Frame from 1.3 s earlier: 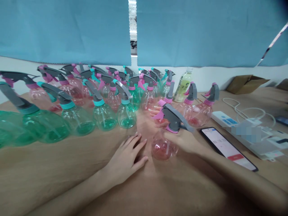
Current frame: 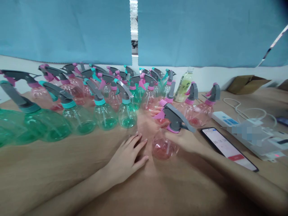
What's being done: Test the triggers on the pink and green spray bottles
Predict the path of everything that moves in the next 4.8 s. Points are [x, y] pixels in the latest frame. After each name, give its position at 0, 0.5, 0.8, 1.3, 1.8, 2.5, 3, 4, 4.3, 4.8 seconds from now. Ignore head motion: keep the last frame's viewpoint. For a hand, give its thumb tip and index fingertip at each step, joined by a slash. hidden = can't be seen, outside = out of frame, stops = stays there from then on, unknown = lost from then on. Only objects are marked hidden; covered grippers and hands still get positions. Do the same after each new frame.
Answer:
right hand: [164, 131]/[164, 133] [164, 131]/[164, 133] [164, 131]/[162, 130] [165, 130]/[160, 128] unknown

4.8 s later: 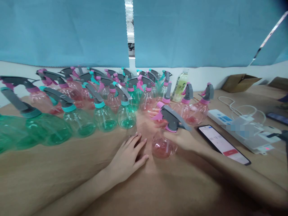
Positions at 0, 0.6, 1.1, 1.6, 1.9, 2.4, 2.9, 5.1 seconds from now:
pink spray bottle: [166, 136] [165, 137] [163, 137] [157, 130] [148, 116] [144, 109] stops
pink spray bottle: [166, 100] [166, 100] [166, 100] [166, 100] [166, 100] [166, 100] [166, 100] [161, 150]
left hand: [147, 156]/[146, 140] [148, 156]/[146, 141] [148, 156]/[146, 140] [146, 156]/[145, 142] [144, 155]/[144, 143] [144, 155]/[145, 143] [144, 154]/[145, 142] [150, 179]/[148, 145]
right hand: [163, 132]/[156, 128] [161, 132]/[154, 125] [154, 135]/[158, 128] [157, 143]/[162, 123] [148, 126]/[152, 110] [145, 119]/[149, 104] [170, 116]/[171, 106] [156, 145]/[148, 135]

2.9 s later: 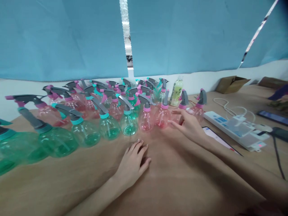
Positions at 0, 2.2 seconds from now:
pink spray bottle: [163, 112] [165, 155]
left hand: [149, 159]/[148, 147] [156, 183]/[152, 150]
right hand: [170, 122]/[171, 112] [160, 150]/[152, 142]

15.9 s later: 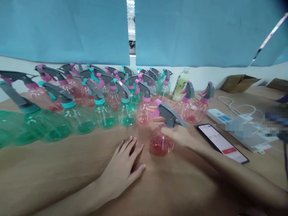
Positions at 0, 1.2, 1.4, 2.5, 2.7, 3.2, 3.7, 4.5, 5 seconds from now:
pink spray bottle: hidden [167, 130] [175, 126] [164, 104] stops
pink spray bottle: [184, 106] [184, 106] [184, 106] [184, 106] [184, 106] [184, 106] [184, 105] [179, 131] [156, 143]
left hand: [144, 166]/[144, 147] [145, 162]/[143, 145] [148, 158]/[146, 144] [159, 150]/[159, 138] [159, 150]/[159, 138] [159, 150]/[159, 138] [162, 147]/[163, 137] [171, 150]/[165, 125] [162, 165]/[156, 131]

